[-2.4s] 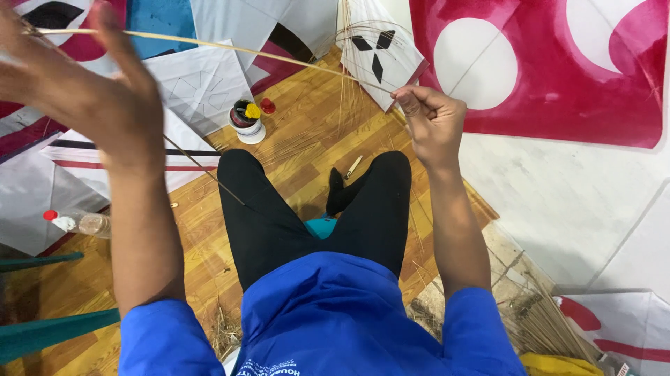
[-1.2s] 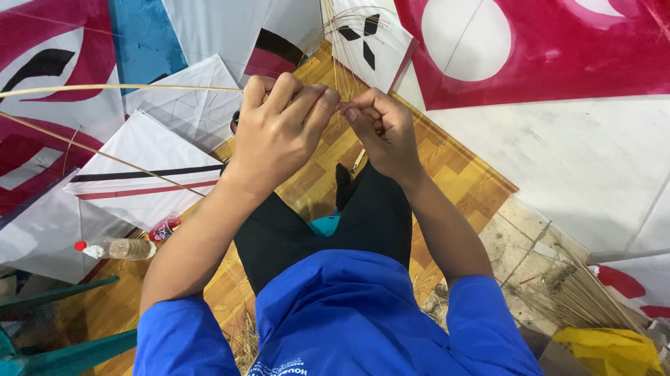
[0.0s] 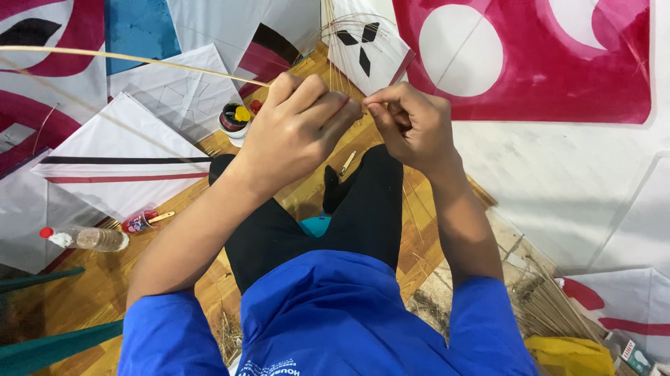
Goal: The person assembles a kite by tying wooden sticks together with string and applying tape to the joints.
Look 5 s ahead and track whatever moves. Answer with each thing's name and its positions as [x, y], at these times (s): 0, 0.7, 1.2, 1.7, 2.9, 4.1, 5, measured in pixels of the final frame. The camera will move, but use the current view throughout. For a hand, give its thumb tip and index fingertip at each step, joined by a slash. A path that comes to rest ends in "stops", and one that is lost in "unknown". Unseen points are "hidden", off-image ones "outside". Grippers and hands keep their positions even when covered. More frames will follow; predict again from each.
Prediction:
bamboo cross kite frame: [105, 55] [104, 46] [104, 57] [100, 48] [103, 94] [95, 109] [106, 122]
left hand: [355, 102]/[344, 112] [347, 103]/[340, 111] [349, 107]/[340, 108] [342, 118]/[336, 124] [330, 116]/[326, 126] [336, 110]/[320, 125] [327, 114]/[318, 125]
right hand: [371, 103]/[368, 104] [371, 118]/[369, 118] [356, 124]/[359, 129] [359, 121]/[359, 125] [352, 132]/[354, 138] [349, 143]/[350, 137] [347, 154]/[347, 150]

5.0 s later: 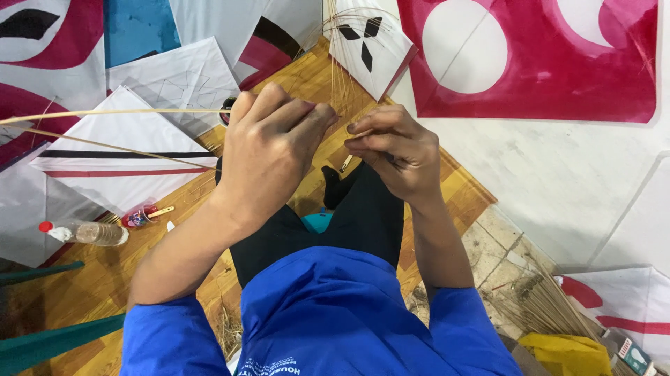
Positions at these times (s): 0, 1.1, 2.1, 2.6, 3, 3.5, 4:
bamboo cross kite frame: [105, 112] [106, 122] [114, 134] [114, 134] [114, 134] [114, 134] [113, 144]
left hand: [332, 107]/[322, 118] [317, 105]/[318, 127] [326, 115]/[323, 121] [318, 113]/[334, 108] [319, 115]/[336, 106] [323, 121]/[342, 109] [322, 117]/[331, 119]
right hand: [351, 148]/[351, 144] [351, 146]/[355, 142] [341, 129]/[353, 124] [342, 132]/[347, 127] [349, 130]/[352, 126] [341, 132]/[346, 128] [334, 138]/[357, 132]

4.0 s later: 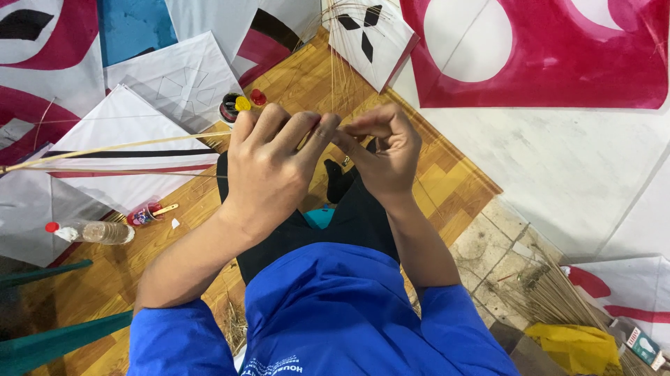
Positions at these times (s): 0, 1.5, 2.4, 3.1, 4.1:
bamboo cross kite frame: [105, 148] hidden [140, 188] [121, 193] [236, 6]
left hand: [318, 114]/[327, 116] [306, 103]/[315, 108] [320, 105]/[319, 111] [288, 66]/[292, 70] unknown
right hand: [332, 135]/[355, 128] [355, 131]/[342, 119] [345, 129]/[337, 120] [330, 158]/[341, 157] [334, 194]/[329, 196]

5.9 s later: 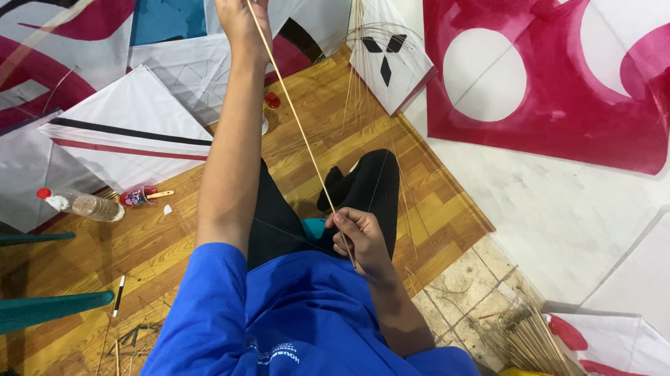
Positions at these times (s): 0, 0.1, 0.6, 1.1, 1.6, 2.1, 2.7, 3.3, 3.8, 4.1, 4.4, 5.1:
bamboo cross kite frame: [290, 104] [291, 106] [302, 109] [315, 114] [316, 117] [319, 120] [318, 122] [303, 122] stops
left hand: outside outside outside [284, 20]/[286, 15] [290, 29]/[292, 19] [292, 32]/[294, 21] [287, 35]/[290, 23] [287, 35]/[292, 25] stops
right hand: [337, 216]/[328, 228] [339, 217]/[328, 228] [374, 280]/[322, 266] [364, 292]/[331, 286] [366, 292]/[346, 290] [358, 300]/[344, 293] [348, 274]/[327, 281] [329, 276]/[314, 273] stops

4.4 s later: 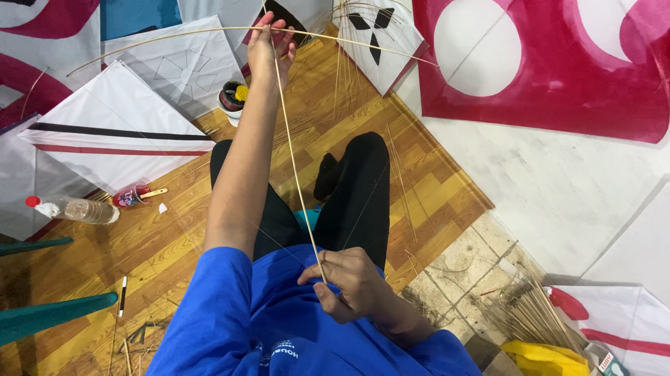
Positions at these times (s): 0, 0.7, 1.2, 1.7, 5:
bamboo cross kite frame: [285, 117] [286, 117] [286, 117] [287, 117] [320, 51]
right hand: [315, 284]/[302, 279] [314, 284]/[302, 280] [314, 283]/[302, 279] [315, 284]/[303, 279] [389, 171]/[381, 176]

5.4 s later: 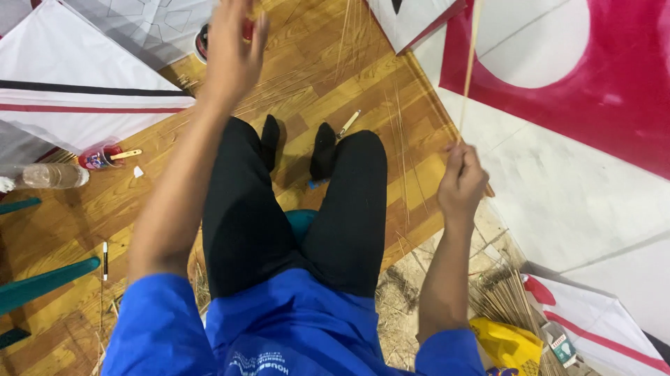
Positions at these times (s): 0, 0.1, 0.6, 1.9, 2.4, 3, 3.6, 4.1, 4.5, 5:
bamboo cross kite frame: [474, 31] [475, 20] [384, 12] hidden hidden hidden hidden hidden hidden hidden
blue spool of thread: [315, 184] [315, 184] [315, 184] hidden hidden hidden [361, 100] [349, 126] [345, 117] [338, 80]
teal plastic stool: [300, 225] [300, 225] [300, 225] [300, 225] [300, 225] [300, 225] [300, 225] [300, 225] [290, 251] [298, 276]
left hand: [265, 40]/[262, 18] [264, 83]/[259, 62] [266, 139]/[261, 129] [273, 127]/[275, 129] [275, 126]/[277, 128] [278, 129]/[278, 129] [282, 137]/[283, 136] [286, 161]/[288, 159] [288, 212]/[289, 218] [306, 250]/[305, 252]
right hand: [455, 149]/[441, 152] [458, 120]/[444, 125] [382, 79]/[380, 83] [373, 153]/[382, 149] [329, 190]/[332, 179] [337, 171]/[338, 166] [364, 116]/[368, 114] [360, 136]/[356, 141] [358, 132]/[352, 138] [352, 103]/[352, 104]

